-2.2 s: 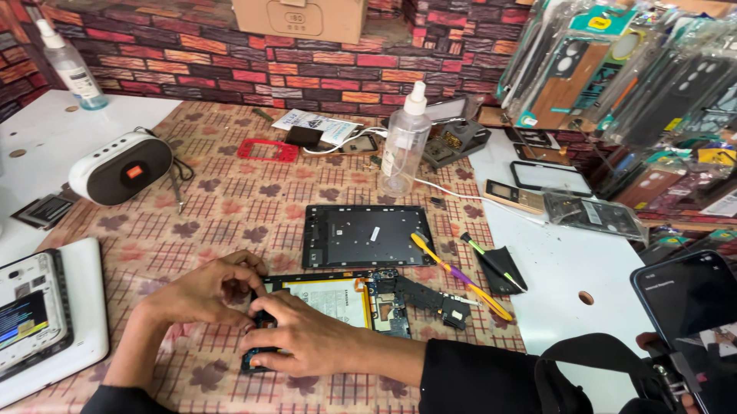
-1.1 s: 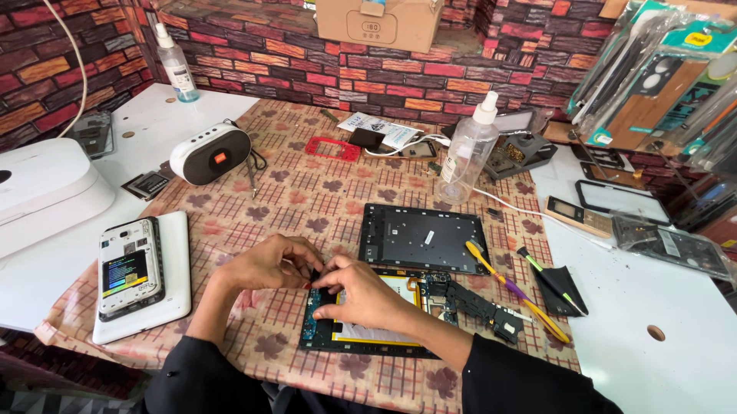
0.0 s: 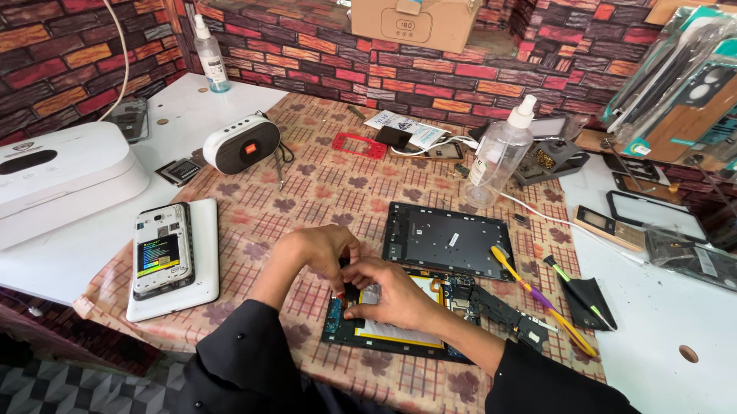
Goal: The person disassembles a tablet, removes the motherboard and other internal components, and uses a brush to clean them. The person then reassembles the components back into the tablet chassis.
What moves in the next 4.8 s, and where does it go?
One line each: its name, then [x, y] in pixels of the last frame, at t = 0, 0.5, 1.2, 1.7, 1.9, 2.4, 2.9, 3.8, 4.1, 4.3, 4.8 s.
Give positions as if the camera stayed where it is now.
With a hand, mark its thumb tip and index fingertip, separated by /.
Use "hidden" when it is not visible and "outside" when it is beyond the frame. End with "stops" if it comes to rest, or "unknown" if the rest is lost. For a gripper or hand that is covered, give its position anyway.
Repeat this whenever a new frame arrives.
left hand: [341, 300]/[352, 272] [340, 304]/[354, 277] [338, 299]/[345, 280] [340, 298]/[346, 283] [341, 298]/[346, 284] [341, 296]/[347, 284] [340, 297]/[344, 284] [343, 296]/[344, 283] [345, 295]/[346, 281] [348, 292]/[348, 280] [345, 284]/[351, 272]
right hand: [345, 318]/[343, 280] [351, 316]/[341, 305] [352, 315]/[347, 302] [354, 318]/[346, 309] [354, 318]/[345, 307] [352, 317]/[345, 308] [354, 318]/[347, 311] [379, 305]/[349, 315] [375, 305]/[351, 309] [374, 306]/[351, 308] [373, 316]/[349, 315]

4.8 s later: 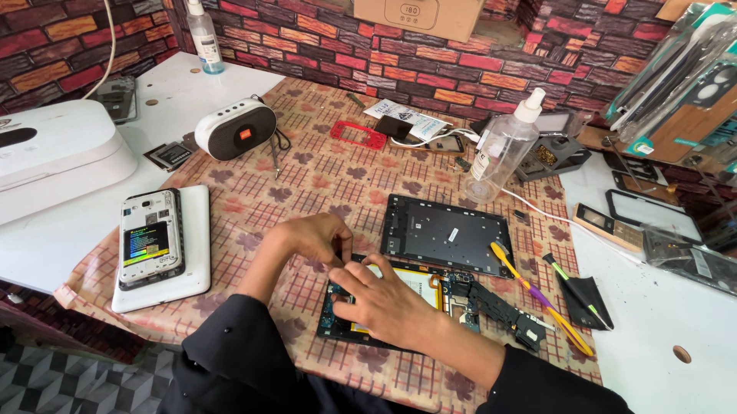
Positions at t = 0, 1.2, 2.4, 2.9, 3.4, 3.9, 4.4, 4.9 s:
long black plastic board cover: [495, 307] [496, 310] [505, 304] [504, 297] [504, 286] [393, 294] [346, 312] [343, 307]
small black and silver speaker module: [530, 332] [530, 332] [530, 341] [530, 337] [531, 331] [472, 311] [415, 292] [359, 274]
left hand: [339, 276]/[346, 264] [329, 293]/[341, 255] [328, 298]/[347, 251] [326, 285]/[345, 254] [336, 275]/[342, 245] [335, 249]/[343, 240] [355, 243]/[363, 250] [351, 259]/[356, 253]
right hand: [367, 309]/[343, 307] [487, 328]/[487, 291] [489, 320]/[496, 269] [499, 308]/[503, 260] [518, 284]/[502, 254] [412, 281]/[372, 290] [351, 303]/[321, 319] [382, 280]/[369, 264]

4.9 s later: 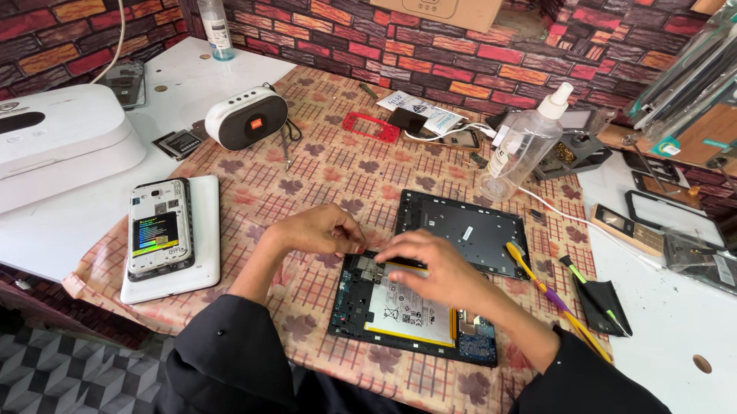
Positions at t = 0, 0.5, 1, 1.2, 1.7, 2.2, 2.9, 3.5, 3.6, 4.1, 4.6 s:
small black and silver speaker module: [370, 270] [364, 268] [424, 241] [454, 273] [540, 364] [584, 373] stops
left hand: [359, 254]/[365, 248] [348, 287]/[360, 253] [346, 288]/[360, 254] [345, 289]/[359, 253] [342, 291]/[361, 252] [341, 294]/[362, 253] [343, 291]/[363, 252] [346, 284]/[365, 257] [346, 285]/[363, 257] [345, 276]/[360, 248] [336, 283]/[350, 252]
right hand: [391, 276]/[379, 259] [374, 281]/[363, 260] [434, 249]/[427, 241] [509, 281]/[502, 272] [505, 339]/[492, 317] [373, 361]/[344, 330] [357, 350]/[336, 326] [356, 354]/[332, 330] [358, 354]/[333, 332] [365, 353]/[329, 322] [376, 368]/[335, 334]

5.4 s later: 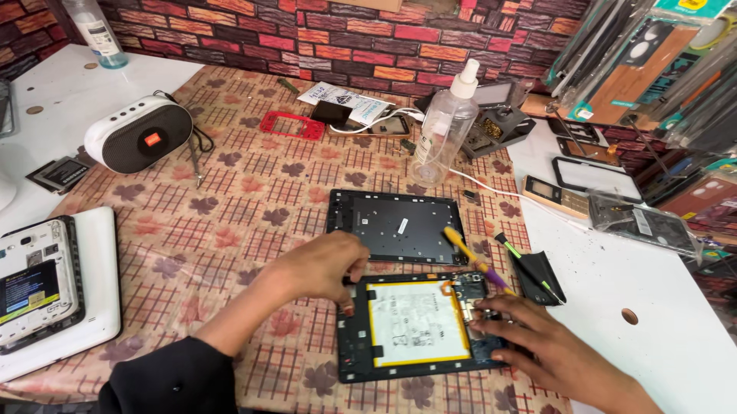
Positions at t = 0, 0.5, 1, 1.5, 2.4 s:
opened tablet chassis with yellow-edged battery: [419, 325] [433, 323] [433, 323] [421, 323] [395, 339]
long black plastic board cover: [355, 340] [372, 329] stops
green and black screwdriver: [526, 266] [526, 266] [522, 264] [530, 238] [509, 215]
left hand: [346, 312]/[348, 276] [356, 293]/[359, 274] [435, 323]/[432, 287] [452, 366]/[451, 297] [431, 383]/[425, 314]
right hand: [495, 359]/[474, 325] [543, 265]/[539, 244] [515, 268]/[516, 255] [521, 246]/[525, 232] [493, 232]/[528, 178]

